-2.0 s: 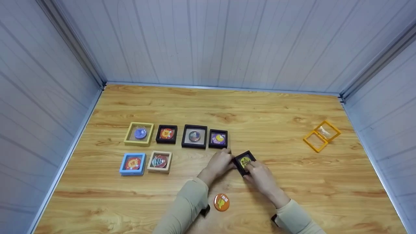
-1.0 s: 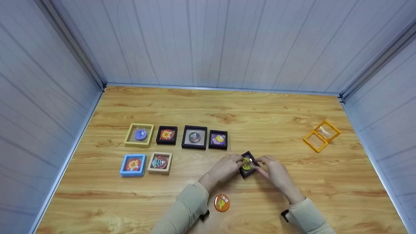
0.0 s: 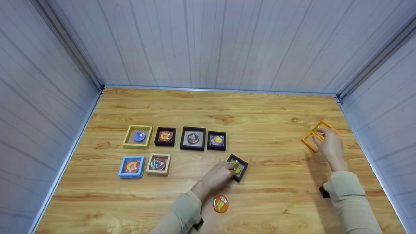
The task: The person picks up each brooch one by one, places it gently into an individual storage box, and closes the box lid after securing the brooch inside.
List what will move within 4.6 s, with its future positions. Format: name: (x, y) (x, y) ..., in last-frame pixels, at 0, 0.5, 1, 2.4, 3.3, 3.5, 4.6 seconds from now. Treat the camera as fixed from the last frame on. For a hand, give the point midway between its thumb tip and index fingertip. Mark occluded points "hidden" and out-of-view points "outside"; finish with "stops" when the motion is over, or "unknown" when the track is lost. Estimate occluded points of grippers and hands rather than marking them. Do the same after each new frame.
black display box with yellow brooch: (236, 168) (228, 172) (217, 176) (193, 169) (188, 165) stops
orange hinged display box: (319, 136) (319, 136) (320, 136) (313, 139) (292, 150) (288, 152) (264, 162)
left hand: (232, 172) (225, 178) (214, 183) (192, 175) (189, 170) (191, 169) (220, 199)
right hand: (312, 132) (331, 128) (331, 128) (328, 134) (305, 143) (301, 145) (275, 154)

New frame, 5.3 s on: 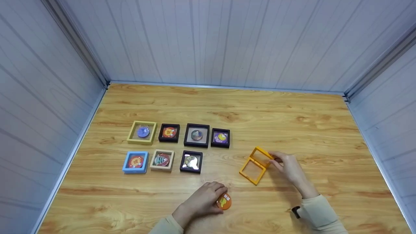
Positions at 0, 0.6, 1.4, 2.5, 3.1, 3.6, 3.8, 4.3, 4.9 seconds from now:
orange hinged display box: (257, 166) (250, 169) stops
round orange brooch: (224, 201) (223, 201) (225, 192) (246, 176) stops
left hand: (224, 199) (223, 199) (225, 190) (246, 173) (246, 173) (245, 173) (243, 174) (236, 177) (233, 178)
right hand: (267, 156) (261, 159) stops

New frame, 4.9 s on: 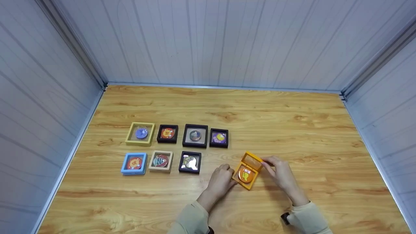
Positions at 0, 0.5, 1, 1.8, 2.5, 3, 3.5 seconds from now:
orange hinged display box: (248, 171) (247, 174) (245, 175) (245, 175) (244, 174) (240, 174) (225, 168)
round orange brooch: (245, 175) (245, 175) (245, 175) (245, 175) (244, 174) (240, 174) (226, 168)
left hand: (232, 178) (233, 178) (233, 178) (233, 178) (235, 176) (230, 178) (217, 173)
right hand: (259, 161) (255, 167) (247, 180) (244, 186) (244, 183) (254, 171) (262, 171)

